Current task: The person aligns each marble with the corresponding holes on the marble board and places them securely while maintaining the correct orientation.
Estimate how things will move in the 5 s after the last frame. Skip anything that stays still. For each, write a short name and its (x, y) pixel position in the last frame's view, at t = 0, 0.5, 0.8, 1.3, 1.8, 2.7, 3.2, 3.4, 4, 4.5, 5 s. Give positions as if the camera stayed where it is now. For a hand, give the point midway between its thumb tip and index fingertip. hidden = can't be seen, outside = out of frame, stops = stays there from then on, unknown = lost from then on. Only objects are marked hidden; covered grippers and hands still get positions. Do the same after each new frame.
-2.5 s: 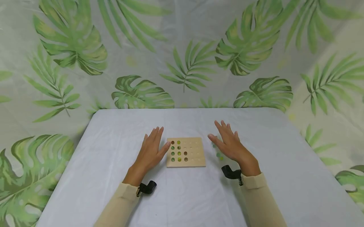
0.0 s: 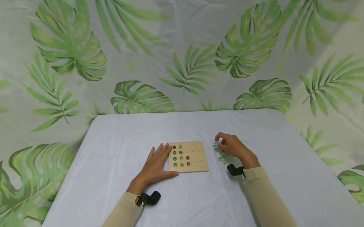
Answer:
clear glass marble: (214, 146) (214, 146) (214, 146) (215, 146) (215, 146) (215, 146) (215, 143) (214, 142) (210, 142) (205, 142) (199, 143)
right hand: (218, 143) (218, 144) (217, 145) (217, 146) (216, 146) (216, 145) (216, 143) (216, 143) (211, 142) (206, 142) (201, 143)

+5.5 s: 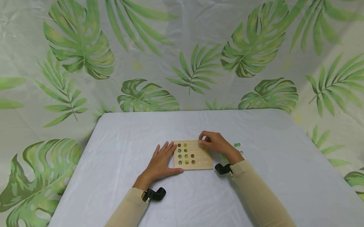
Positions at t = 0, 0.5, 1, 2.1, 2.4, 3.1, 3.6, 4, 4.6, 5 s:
clear glass marble: (200, 142) (195, 142) (192, 143) stops
right hand: (201, 142) (197, 142) (194, 143) stops

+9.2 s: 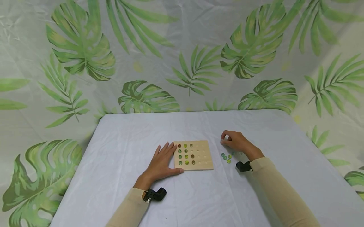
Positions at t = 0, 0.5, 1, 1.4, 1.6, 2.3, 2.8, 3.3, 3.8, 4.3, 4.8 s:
clear glass marble: (222, 141) (221, 141) (216, 141) (213, 140) (211, 140) (204, 141) (200, 143) (198, 144) stops
right hand: (223, 141) (222, 141) (218, 140) (215, 140) (213, 139) (206, 141) (202, 143) (199, 144) stops

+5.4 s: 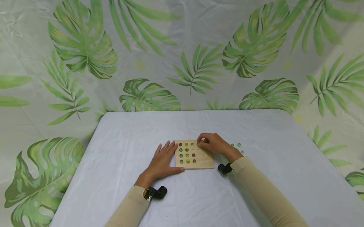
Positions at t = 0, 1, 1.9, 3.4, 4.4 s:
right hand: (200, 144) (200, 144) (204, 143) (225, 142) (235, 143)

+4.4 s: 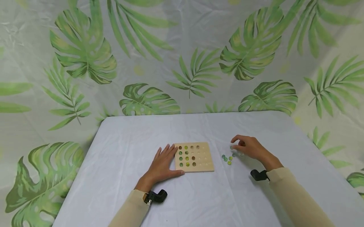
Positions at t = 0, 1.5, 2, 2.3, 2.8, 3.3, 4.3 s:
clear glass marble: (242, 155) (242, 155) (242, 155) (242, 155) (242, 154) (242, 153) (231, 148)
right hand: (234, 145) (243, 152) (243, 153) (244, 153) (244, 153) (243, 153) (234, 149)

